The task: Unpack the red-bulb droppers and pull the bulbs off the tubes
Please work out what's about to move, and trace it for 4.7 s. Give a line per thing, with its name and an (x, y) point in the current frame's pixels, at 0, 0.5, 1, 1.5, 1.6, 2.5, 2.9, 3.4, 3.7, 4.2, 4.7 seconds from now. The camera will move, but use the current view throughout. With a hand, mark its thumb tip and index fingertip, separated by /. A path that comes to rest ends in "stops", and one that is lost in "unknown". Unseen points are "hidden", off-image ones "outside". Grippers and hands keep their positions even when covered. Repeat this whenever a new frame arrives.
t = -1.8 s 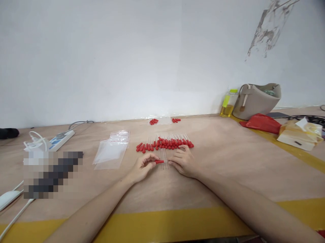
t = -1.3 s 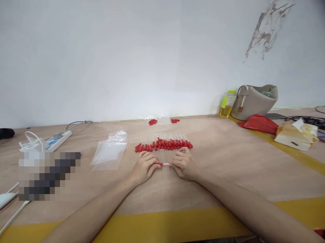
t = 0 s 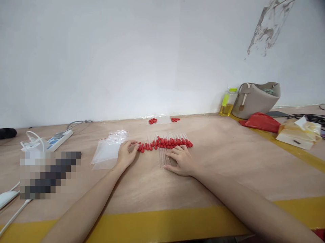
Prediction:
red rubber bulb: hidden (157, 137) (150, 135) (159, 157) (159, 158) (160, 161) (158, 162) (128, 143) (131, 146) stops
clear glass dropper tube: hidden hidden (155, 131) (166, 158) (167, 158) (168, 161) (167, 162) (172, 152) (168, 159) (167, 158) hidden
left hand: (138, 145)/(137, 144) (159, 138)/(160, 136) (154, 135)/(155, 136) (156, 158)/(156, 157) (156, 158)/(157, 156) (162, 164)/(160, 162) (159, 164)/(158, 164) (128, 145)/(129, 141) (132, 145)/(132, 144) (140, 145)/(140, 146) (156, 143)/(152, 145)
right hand: (165, 167)/(165, 156) (166, 167)/(165, 153) (167, 167)/(167, 153) (170, 159)/(166, 149) (169, 160)/(166, 153) (170, 160)/(170, 162) (170, 161)/(171, 163) (177, 154)/(176, 155) (172, 159)/(170, 158) (169, 167)/(168, 154) (171, 170)/(167, 153)

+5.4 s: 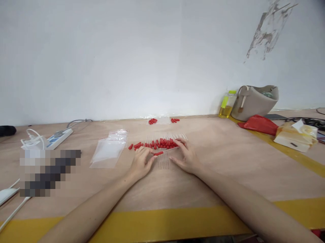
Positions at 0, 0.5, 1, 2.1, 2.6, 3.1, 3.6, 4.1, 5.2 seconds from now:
red rubber bulb: (158, 154) (161, 160) (159, 164) (125, 147) hidden hidden hidden hidden hidden
clear glass dropper tube: (167, 151) (168, 160) (168, 164) (169, 159) (168, 159) hidden hidden hidden hidden
red rubber bulb: hidden hidden hidden hidden hidden (159, 140) (157, 153) (162, 161) (132, 141)
clear glass dropper tube: hidden hidden hidden hidden hidden hidden (166, 149) (171, 162) (175, 153)
left hand: (155, 156)/(155, 155) (163, 163)/(163, 160) (160, 164)/(158, 167) (132, 144)/(131, 144) (149, 147)/(150, 146) (164, 140)/(163, 139) (153, 155)/(151, 145) (162, 164)/(165, 160) (131, 144)/(134, 138)
right hand: (172, 158)/(173, 140) (169, 160)/(168, 161) (169, 164)/(170, 166) (170, 164)/(169, 157) (169, 168)/(168, 156) (170, 171)/(168, 154) (173, 155)/(172, 141) (174, 163)/(170, 162) (182, 156)/(180, 157)

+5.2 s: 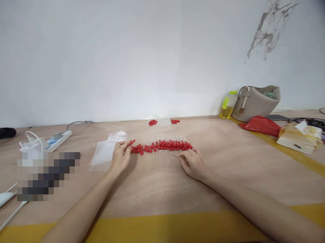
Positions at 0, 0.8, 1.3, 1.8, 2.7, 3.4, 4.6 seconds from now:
clear glass dropper tube: (175, 155) (171, 161) hidden hidden hidden hidden hidden
red rubber bulb: hidden hidden (155, 142) (153, 137) (159, 163) (160, 170) (124, 148)
clear glass dropper tube: hidden hidden hidden (155, 129) (168, 161) (169, 169) (172, 161)
left hand: (131, 146)/(133, 140) (136, 146)/(136, 147) (161, 140)/(156, 144) (154, 138)/(152, 142) (157, 167)/(156, 166) (159, 171)/(158, 173) (129, 146)/(128, 146)
right hand: (182, 158)/(181, 159) (169, 168)/(170, 158) (174, 166)/(173, 155) (174, 167)/(172, 154) (173, 164)/(169, 158) (173, 169)/(173, 171) (173, 167)/(172, 158)

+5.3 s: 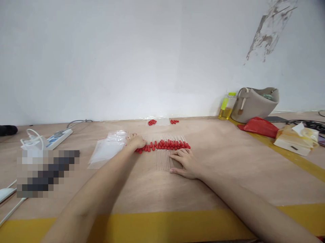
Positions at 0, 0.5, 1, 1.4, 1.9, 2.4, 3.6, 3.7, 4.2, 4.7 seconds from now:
red rubber bulb: (144, 146) (148, 153) (154, 164) (157, 163) (157, 167) (130, 143) hidden hidden hidden hidden
clear glass dropper tube: hidden hidden (161, 163) (166, 163) (165, 167) (175, 154) (170, 160) hidden hidden hidden
clear glass dropper tube: hidden hidden hidden hidden hidden hidden hidden hidden (146, 139) (153, 139)
right hand: (171, 172)/(169, 157) (171, 166)/(170, 152) (169, 166)/(164, 158) (169, 164)/(168, 164) (170, 166)/(171, 169) (179, 155)/(176, 154) (171, 167)/(169, 152) (171, 166)/(170, 151) (171, 163)/(171, 150) (175, 157)/(176, 143)

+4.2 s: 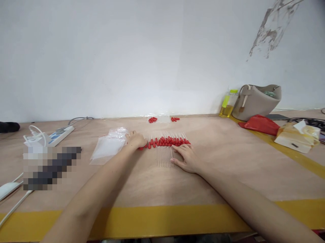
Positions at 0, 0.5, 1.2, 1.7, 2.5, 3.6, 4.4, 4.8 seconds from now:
red rubber bulb: (146, 145) (150, 142) (159, 161) (145, 152) (132, 144) hidden hidden hidden
clear glass dropper tube: (147, 136) (154, 136) (167, 162) (178, 150) (173, 157) hidden hidden hidden
red rubber bulb: hidden hidden hidden hidden hidden (146, 142) (163, 158) (162, 162)
clear glass dropper tube: hidden hidden hidden hidden hidden (151, 137) (172, 158) (170, 163)
left hand: (147, 140)/(142, 140) (150, 140)/(150, 141) (162, 164)/(161, 163) (145, 152)/(145, 152) (137, 142)/(135, 141) (148, 144)/(144, 145) (161, 162)/(162, 157) (162, 163)/(159, 164)
right hand: (172, 160)/(172, 147) (176, 154)/(176, 140) (171, 163)/(170, 164) (182, 151)/(180, 152) (174, 162)/(172, 155) (173, 166)/(172, 152) (174, 159)/(172, 158) (172, 163)/(172, 164)

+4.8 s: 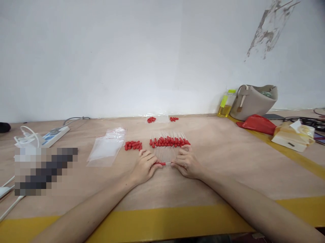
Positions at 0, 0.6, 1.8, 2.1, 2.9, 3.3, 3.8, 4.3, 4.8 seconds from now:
red rubber bulb: (161, 163) (161, 165) (123, 145) stops
red rubber bulb: hidden hidden hidden hidden (152, 143) (149, 141) (158, 160) (160, 163) (161, 167)
clear glass dropper tube: hidden hidden hidden hidden hidden (155, 134) (167, 159) (168, 164) (169, 167)
left hand: (161, 164)/(159, 165) (160, 164)/(158, 169) (122, 142)/(123, 144) (122, 141)/(122, 141) (151, 139)/(147, 142) (147, 142)/(147, 145) (157, 162)/(156, 164) (161, 165)/(160, 163) (160, 167)/(159, 168)
right hand: (172, 164)/(172, 165) (173, 165)/(174, 167) (170, 161)/(172, 155) (170, 160)/(171, 153) (180, 151)/(178, 152) (180, 149)/(181, 140) (171, 160)/(167, 155) (170, 163)/(168, 164) (172, 165)/(170, 167)

